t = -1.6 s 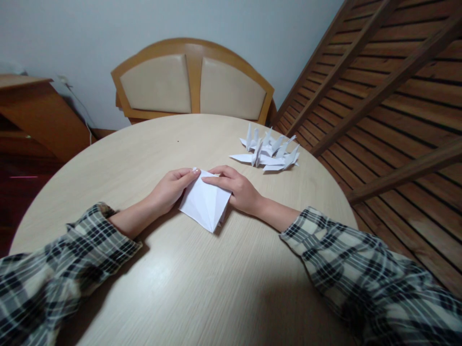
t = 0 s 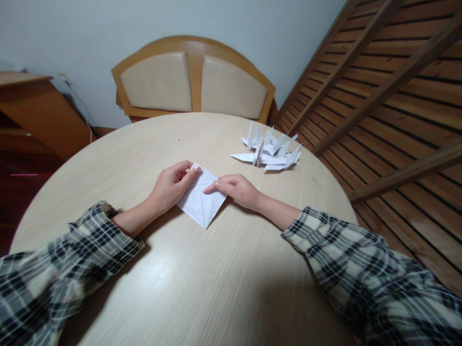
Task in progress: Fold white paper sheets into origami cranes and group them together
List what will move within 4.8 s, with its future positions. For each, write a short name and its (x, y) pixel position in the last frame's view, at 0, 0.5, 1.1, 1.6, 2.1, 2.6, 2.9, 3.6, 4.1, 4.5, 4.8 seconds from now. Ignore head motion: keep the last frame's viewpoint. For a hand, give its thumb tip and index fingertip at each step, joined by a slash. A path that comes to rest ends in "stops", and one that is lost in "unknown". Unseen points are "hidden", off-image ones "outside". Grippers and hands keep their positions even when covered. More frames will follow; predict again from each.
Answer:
partly folded white paper sheet: (201, 197) (206, 186) (209, 176) (208, 181) (210, 188) (214, 190) stops
left hand: (201, 169)/(197, 179) (202, 171)/(195, 178) (190, 163)/(188, 175) (191, 166)/(193, 162) (207, 193)/(206, 186) (206, 194)/(208, 187) (206, 194)/(207, 187) (206, 195)/(208, 188) (207, 195)/(208, 188) (206, 199)/(208, 189) (206, 193)/(208, 190)
right hand: (212, 184)/(203, 194) (220, 174)/(214, 187) (228, 166)/(223, 178) (225, 172)/(218, 182) (221, 175)/(218, 186) (231, 171)/(225, 174) (229, 179)/(222, 176) (230, 189)/(221, 190) (229, 193)/(225, 192) (226, 188)/(226, 189) (226, 185)/(228, 187)

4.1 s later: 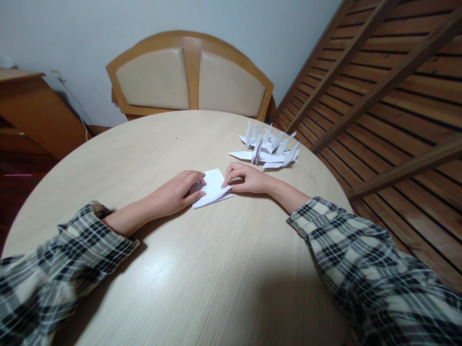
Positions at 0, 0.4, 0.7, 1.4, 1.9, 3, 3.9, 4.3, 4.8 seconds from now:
left hand: (205, 193)/(206, 186) (204, 197)/(205, 187) (203, 191)/(206, 188) (206, 198)/(205, 187) (204, 197)/(212, 187) (198, 185)/(206, 182) (202, 189)/(202, 190) stops
right hand: (227, 191)/(222, 189) (224, 185)/(224, 187) (224, 182)/(225, 185) (223, 183)/(226, 182) (223, 183)/(227, 183) (219, 181)/(218, 181) (224, 181)/(215, 182) stops

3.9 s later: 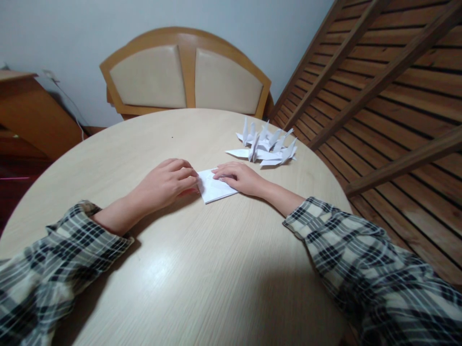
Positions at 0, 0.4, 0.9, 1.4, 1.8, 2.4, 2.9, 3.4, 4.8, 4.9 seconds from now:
partly folded white paper sheet: (214, 185) (215, 186) (214, 186) (211, 187) (206, 188) (205, 189) (205, 190) (205, 189) (210, 196) (210, 196)
left hand: (198, 188)/(199, 189) (199, 193)/(204, 191) (198, 191)/(207, 189) (198, 188)/(202, 188) (194, 183)/(194, 183) (194, 181)/(192, 178) (199, 186)/(194, 183) (208, 203)/(196, 185) (201, 188)/(203, 179) (201, 188)/(202, 181)
right hand: (221, 179)/(212, 181) (221, 179)/(212, 180) (222, 178)/(212, 180) (221, 181)/(211, 182) (217, 187)/(211, 185) (213, 197)/(210, 187) (212, 197)/(210, 187) (212, 188)/(212, 186) stops

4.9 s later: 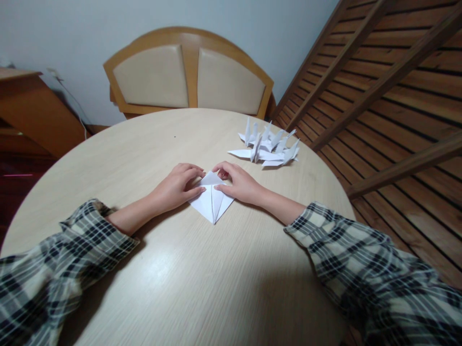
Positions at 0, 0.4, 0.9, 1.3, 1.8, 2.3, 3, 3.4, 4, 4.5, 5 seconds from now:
left hand: (204, 188)/(205, 181) (203, 186)/(203, 184) (202, 187)/(204, 187) (201, 189)/(205, 190) (202, 188)/(202, 186) (203, 188)/(199, 186) (202, 189)/(203, 183) (202, 188)/(205, 182) (201, 187)/(205, 182) (202, 183)/(206, 181) (207, 187)/(205, 186)
right hand: (217, 187)/(213, 175) (219, 185)/(215, 182) (221, 186)/(216, 190) (217, 188)/(218, 193) (217, 188)/(219, 194) (221, 186)/(221, 194) (221, 181)/(217, 185) (220, 181)/(217, 183) (217, 181)/(216, 183) (216, 173)/(220, 186) (220, 172)/(229, 191)

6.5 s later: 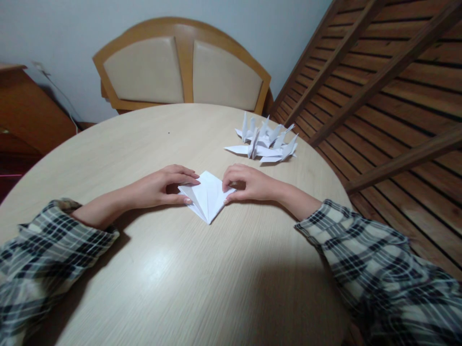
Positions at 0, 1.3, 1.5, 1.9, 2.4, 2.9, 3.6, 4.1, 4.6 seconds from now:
partly folded white paper sheet: (208, 196) (208, 196) (208, 196) (207, 193) (205, 190) (206, 191) (206, 184) stops
left hand: (191, 202)/(202, 186) (188, 191)/(200, 184) (187, 188)/(199, 184) (188, 183)/(198, 177) (192, 183)/(188, 185) (191, 181)/(192, 182) (192, 172)/(187, 180) (187, 164)/(191, 174) unknown
right hand: (224, 203)/(225, 193) (226, 190)/(226, 193) (225, 187)/(224, 190) (226, 178)/(225, 181) (224, 176)/(223, 177) (224, 178)/(223, 181) (222, 173)/(229, 178) stops

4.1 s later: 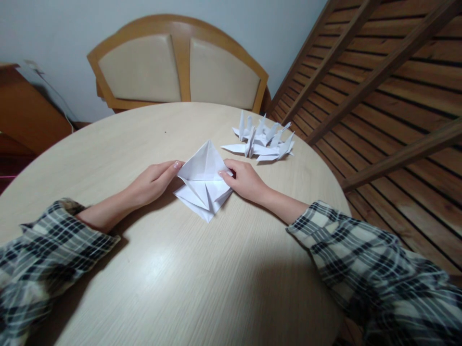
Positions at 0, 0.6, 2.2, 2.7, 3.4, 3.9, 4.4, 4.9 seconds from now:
partly folded white paper sheet: (205, 184) (207, 184) (206, 193) stops
right hand: (220, 173)/(229, 177) (221, 172)/(229, 176) (198, 173)/(203, 170) (200, 166)/(205, 169) (207, 161)/(209, 170) (205, 163)/(208, 172) stops

